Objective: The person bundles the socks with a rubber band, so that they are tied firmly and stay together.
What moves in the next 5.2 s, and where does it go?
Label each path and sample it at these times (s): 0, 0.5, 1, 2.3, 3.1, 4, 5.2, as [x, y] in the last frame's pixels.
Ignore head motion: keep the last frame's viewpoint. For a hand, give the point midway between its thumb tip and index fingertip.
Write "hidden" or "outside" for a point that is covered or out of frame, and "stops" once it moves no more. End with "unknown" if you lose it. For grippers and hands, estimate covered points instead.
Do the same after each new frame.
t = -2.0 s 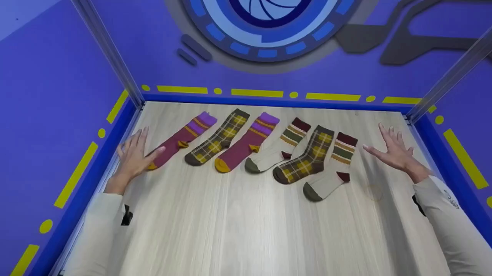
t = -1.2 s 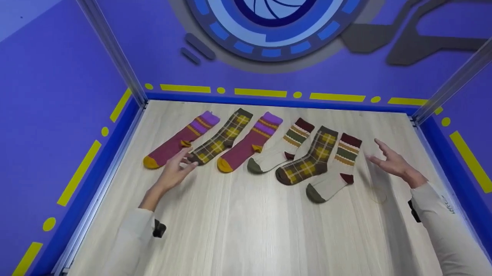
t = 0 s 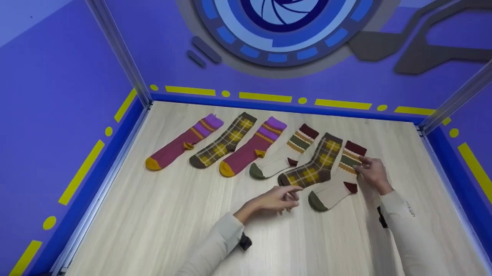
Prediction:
cream sock with striped cuff: [343, 179] [339, 186] [337, 189] [316, 209] [281, 217] stops
left hand: [302, 199] [313, 201] [306, 204] [280, 211] [240, 203] [238, 200] [260, 172]
right hand: [359, 164] [356, 173] [366, 163] [357, 191] [336, 215] [332, 200] [293, 163]

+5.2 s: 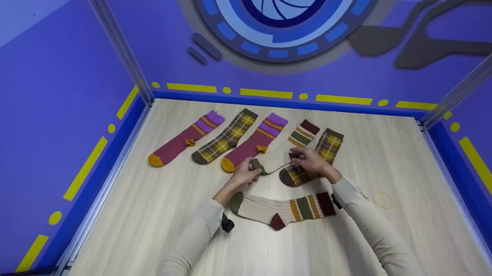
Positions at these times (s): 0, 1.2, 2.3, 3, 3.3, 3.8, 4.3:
cream sock with striped cuff: [285, 153] [268, 165] [262, 168] [261, 164] [265, 165] [274, 177] [282, 202]
left hand: [261, 167] [236, 179] [229, 179] [221, 165] [223, 164] [231, 170] [238, 189]
right hand: [294, 158] [304, 145] [297, 147] [305, 148] [312, 152] [324, 167] [332, 198]

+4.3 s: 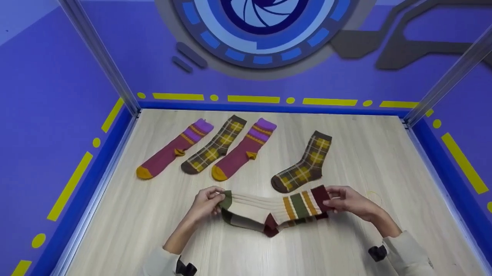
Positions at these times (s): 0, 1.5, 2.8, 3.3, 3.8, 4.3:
brown and yellow plaid sock: [308, 166] [308, 166] [304, 162] [297, 165] [293, 169] [292, 170]
left hand: [229, 197] [227, 214] [247, 193] [263, 192] [259, 185] [261, 185]
right hand: [323, 201] [323, 206] [318, 176] [306, 182] [313, 165] [320, 162]

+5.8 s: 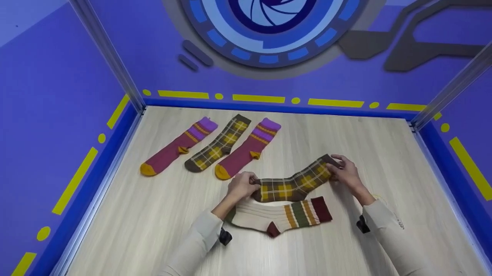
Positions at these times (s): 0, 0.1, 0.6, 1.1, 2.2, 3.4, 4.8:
brown and yellow plaid sock: [296, 183] [295, 183] [288, 179] [286, 185] [277, 218] stops
left hand: [261, 187] [260, 186] [253, 175] [246, 178] [235, 207] [220, 200] [197, 177]
right hand: [332, 162] [332, 162] [335, 169] [336, 179] [327, 214] [320, 191] [228, 156]

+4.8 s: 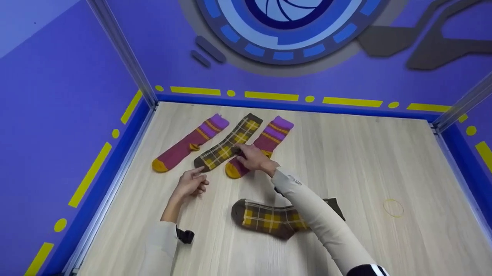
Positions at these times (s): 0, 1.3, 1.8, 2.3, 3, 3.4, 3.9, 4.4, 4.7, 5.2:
brown and yellow plaid sock: [230, 146] [218, 157] [218, 157] [217, 158] [213, 159] [216, 161] [219, 163] [230, 166] [239, 169] [261, 176]
left hand: [208, 175] [184, 176] [185, 177] [185, 177] [187, 178] [180, 173] [178, 175] [186, 176] [196, 177] [215, 181]
right hand: [238, 155] [249, 148] [252, 143] [252, 142] [247, 148] [248, 143] [256, 143] [272, 148] [287, 155] [313, 168]

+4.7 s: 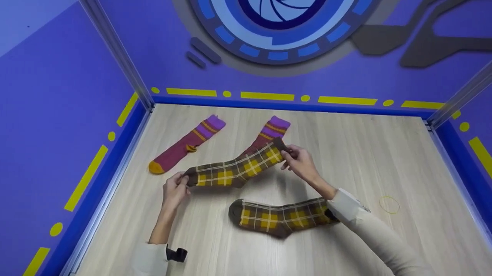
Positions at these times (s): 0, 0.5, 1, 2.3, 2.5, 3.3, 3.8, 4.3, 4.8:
brown and yellow plaid sock: [236, 169] [259, 176] [275, 184] [284, 217] [283, 217] stops
left hand: [193, 178] [212, 182] [227, 187] [238, 211] [238, 211] [213, 188] [183, 169] [176, 172] [174, 173]
right hand: [283, 155] [309, 167] [328, 174] [340, 218] [339, 218] [336, 196] [285, 167] [223, 145] [207, 145]

